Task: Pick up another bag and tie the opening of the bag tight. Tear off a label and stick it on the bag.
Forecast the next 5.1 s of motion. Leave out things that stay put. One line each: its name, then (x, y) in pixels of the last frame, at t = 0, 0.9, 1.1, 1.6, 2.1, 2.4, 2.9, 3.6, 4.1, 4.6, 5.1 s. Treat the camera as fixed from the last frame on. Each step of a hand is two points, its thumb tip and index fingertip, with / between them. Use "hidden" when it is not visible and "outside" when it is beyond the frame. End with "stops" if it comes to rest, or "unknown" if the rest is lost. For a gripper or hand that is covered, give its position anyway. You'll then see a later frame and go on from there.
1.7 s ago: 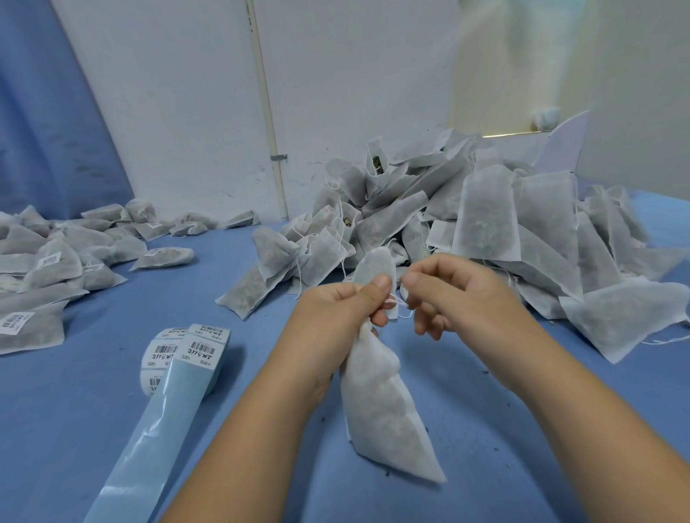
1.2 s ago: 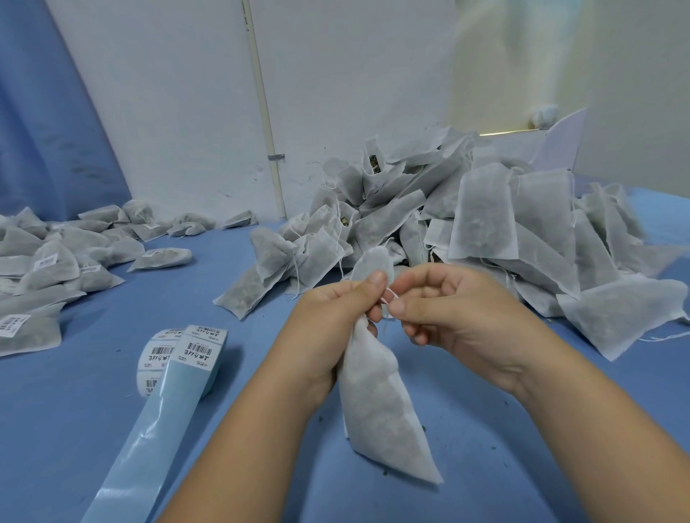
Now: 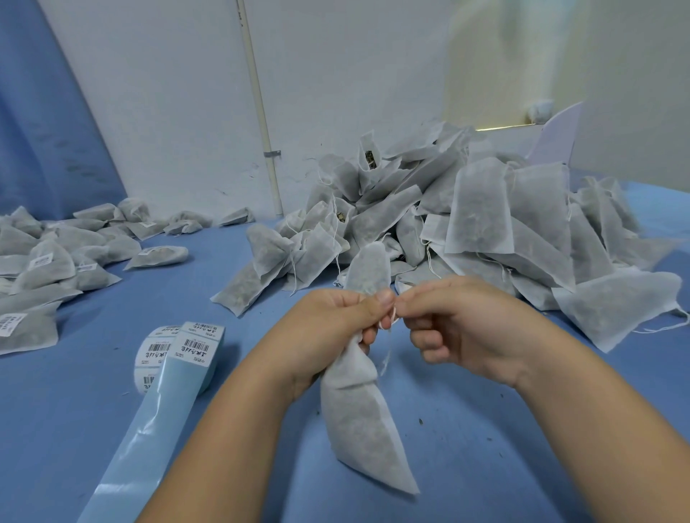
white drawstring herb bag: (362, 421) (355, 413) (353, 412) (330, 394) (338, 408) (352, 405) (342, 316) (359, 302) (256, 276) (83, 350) (91, 340)
label roll with blue backing strip: (177, 362) (177, 362) (177, 362) (177, 362) (177, 362) (177, 362) (177, 362) (177, 362) (177, 362) (177, 362) (158, 379)
left hand: (399, 291)/(388, 330) (384, 284)/(379, 318) (378, 280)/(378, 316) (340, 299)/(336, 329) (368, 332)/(370, 346) (366, 358)/(372, 360) (327, 273)/(363, 302) (377, 296)/(396, 307) (258, 278)/(275, 273) (74, 345)/(118, 330) (78, 334)/(127, 318)
right hand: (390, 316)/(386, 325) (378, 302)/(375, 308) (387, 293)/(378, 294) (410, 301)/(413, 315) (438, 272)/(434, 279) (448, 257)/(442, 263) (372, 330)/(368, 336) (383, 306)/(370, 302) (342, 323)/(328, 308) (180, 342)/(198, 321) (152, 383)/(160, 350)

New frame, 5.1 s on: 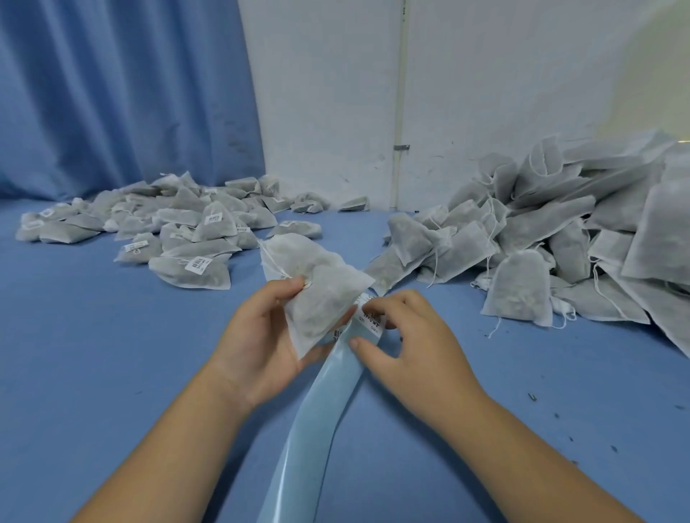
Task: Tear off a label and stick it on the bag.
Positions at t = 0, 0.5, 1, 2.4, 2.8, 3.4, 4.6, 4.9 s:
white drawstring herb bag: (315, 291) (327, 300) (335, 319) (349, 329) (335, 323) (338, 324) (344, 347) (343, 342)
white barcode label: (370, 321) (376, 330) hidden hidden (371, 305) (384, 312) (377, 317) (376, 316)
label roll with blue backing strip: (354, 338) (358, 351) (351, 377) (346, 401) (340, 396) (383, 339) (380, 377) (381, 375)
left hand: (307, 284)/(342, 278) (320, 293)/(351, 288) (329, 319)/(368, 304) (341, 342)/(367, 324) (328, 330)/(359, 310) (326, 341)/(337, 320) (333, 367)/(348, 349) (334, 361)/(351, 346)
right hand: (350, 340)/(354, 313) (360, 329)/(365, 328) (368, 326)/(371, 325) (362, 331)/(365, 325) (366, 321)/(368, 315) (392, 321)/(394, 302) (372, 343)/(369, 351) (379, 335)/(372, 345)

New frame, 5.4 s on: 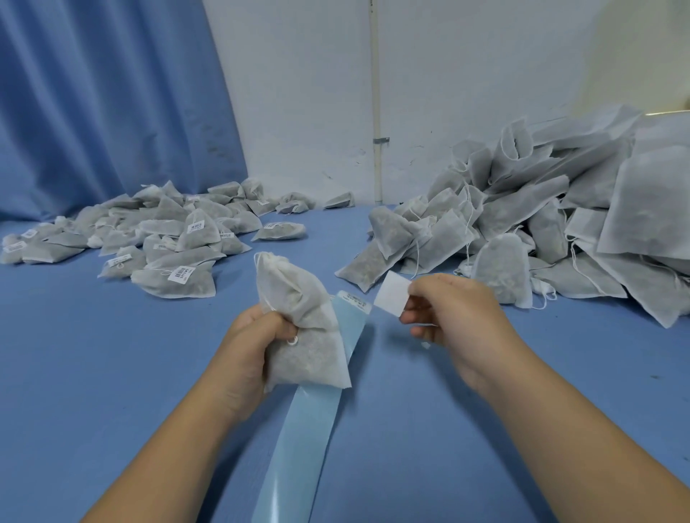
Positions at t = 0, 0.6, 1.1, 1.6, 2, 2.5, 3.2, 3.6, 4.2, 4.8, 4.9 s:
white drawstring herb bag: (302, 324) (312, 261) (474, 310) (474, 326) (474, 315) (459, 311) (461, 290) (498, 297) (487, 284) (409, 254) (365, 243)
white barcode label: (394, 293) (498, 294) (564, 264) (526, 288) (517, 293) (485, 302) (492, 288) (521, 301) (507, 283) (417, 247) (362, 236)
left hand: (297, 342)/(298, 331) (326, 271)/(334, 261) (491, 311)/(496, 301) (483, 300)/(499, 306) (480, 298)/(496, 306) (473, 301)/(487, 302) (491, 293)/(489, 282) (525, 317)/(526, 294) (496, 265)/(502, 291) (408, 264)/(418, 264) (355, 251)/(364, 258)
right hand: (409, 291)/(400, 295) (513, 287)/(509, 292) (587, 265)/(577, 268) (540, 284)/(540, 295) (521, 299)/(526, 304) (501, 320)/(482, 306) (513, 291)/(501, 285) (522, 281)/(517, 300) (521, 291)/(507, 280) (441, 240)/(431, 255) (408, 232)/(400, 247)

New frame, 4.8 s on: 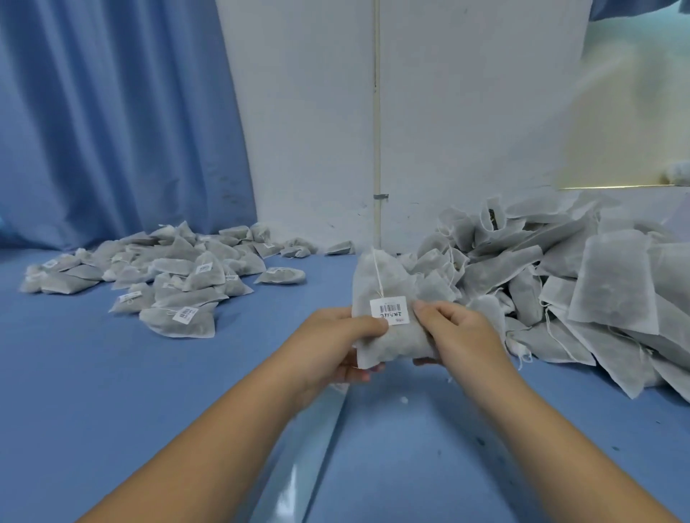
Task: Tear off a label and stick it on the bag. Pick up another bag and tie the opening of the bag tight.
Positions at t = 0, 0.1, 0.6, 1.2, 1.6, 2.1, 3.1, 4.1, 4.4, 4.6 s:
white drawstring herb bag: (390, 311) (353, 298) (201, 236) (196, 272) stops
white drawstring herb bag: (487, 314) (487, 314) (487, 314) (487, 314) (487, 314) (476, 326) (466, 373) (471, 423) (470, 434) (467, 434)
white barcode label: (390, 311) (344, 297) hidden hidden hidden hidden hidden hidden hidden hidden
left hand: (381, 326)/(391, 326) (337, 311)/(345, 316) (202, 247)/(197, 250) (364, 267)/(369, 266) (449, 352)/(461, 348) (441, 355)/(455, 345) (458, 335)/(461, 345) (496, 365)/(529, 365) (511, 334)/(540, 359) (514, 345)/(536, 366)
right hand: (413, 305)/(402, 319) (384, 296)/(376, 309) (329, 287)/(322, 294) (404, 322)/(397, 343) (501, 365)/(490, 375) (462, 330)/(491, 338) (456, 390)/(459, 377) (533, 327)/(521, 337) (531, 328)/(526, 343) (528, 328)/(525, 341)

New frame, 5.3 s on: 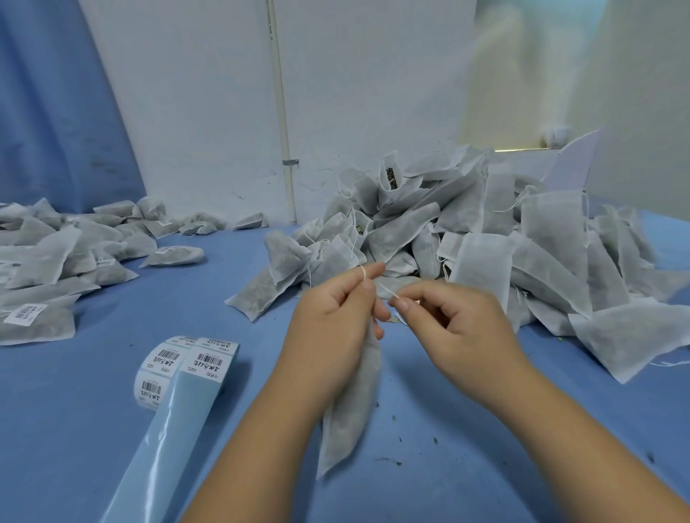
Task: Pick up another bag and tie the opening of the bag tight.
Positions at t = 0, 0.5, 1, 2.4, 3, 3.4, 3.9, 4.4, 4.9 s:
white drawstring herb bag: (350, 401) (355, 434) (380, 438) (338, 444) (346, 436) (371, 428) (369, 434) stops
left hand: (369, 285)/(395, 293) (420, 310)/(433, 346) (392, 292)/(402, 319) (398, 321)/(405, 349) (404, 311)/(406, 334) (407, 300)/(411, 318) (408, 299)/(404, 329) (402, 294)/(400, 330) (404, 297)/(398, 343)
right hand: (394, 300)/(389, 316) (410, 291)/(414, 294) (405, 299)/(400, 283) (404, 337)/(400, 349) (411, 327)/(411, 342) (404, 298)/(434, 312) (416, 317)/(420, 327) (400, 318)/(399, 309) (399, 321)/(392, 335)

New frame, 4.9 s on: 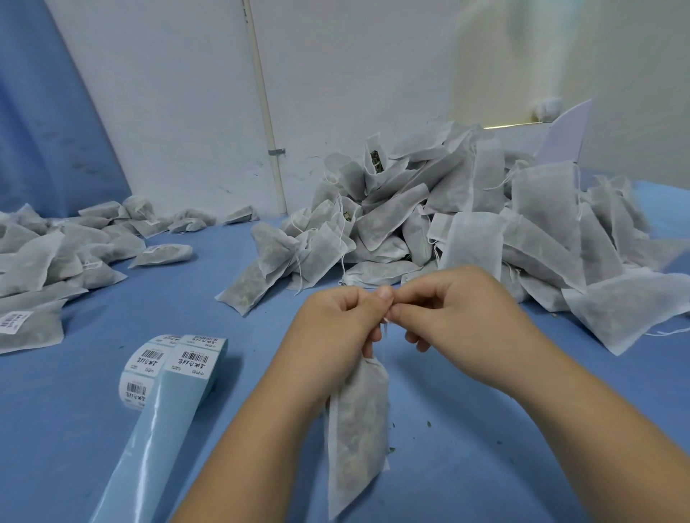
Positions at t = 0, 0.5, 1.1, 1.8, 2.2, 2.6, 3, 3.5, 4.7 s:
white drawstring herb bag: (359, 426) (350, 426) (347, 419) (361, 422) (362, 422) (363, 419) (359, 417) (359, 418) (339, 400)
left hand: (389, 282)/(385, 329) (399, 288)/(386, 327) (406, 304)/(395, 326) (417, 308)/(413, 321) (409, 288)/(414, 318) (409, 292)/(410, 313) (399, 292)/(395, 314) (401, 294)/(395, 328) (353, 291)/(370, 306)
right hand: (385, 306)/(378, 320) (397, 319)/(405, 312) (409, 305)/(414, 311) (394, 294)/(397, 301) (398, 295)/(393, 306) (400, 283)/(396, 282) (404, 291)/(403, 295) (400, 296)/(399, 302) (428, 289)/(433, 302)

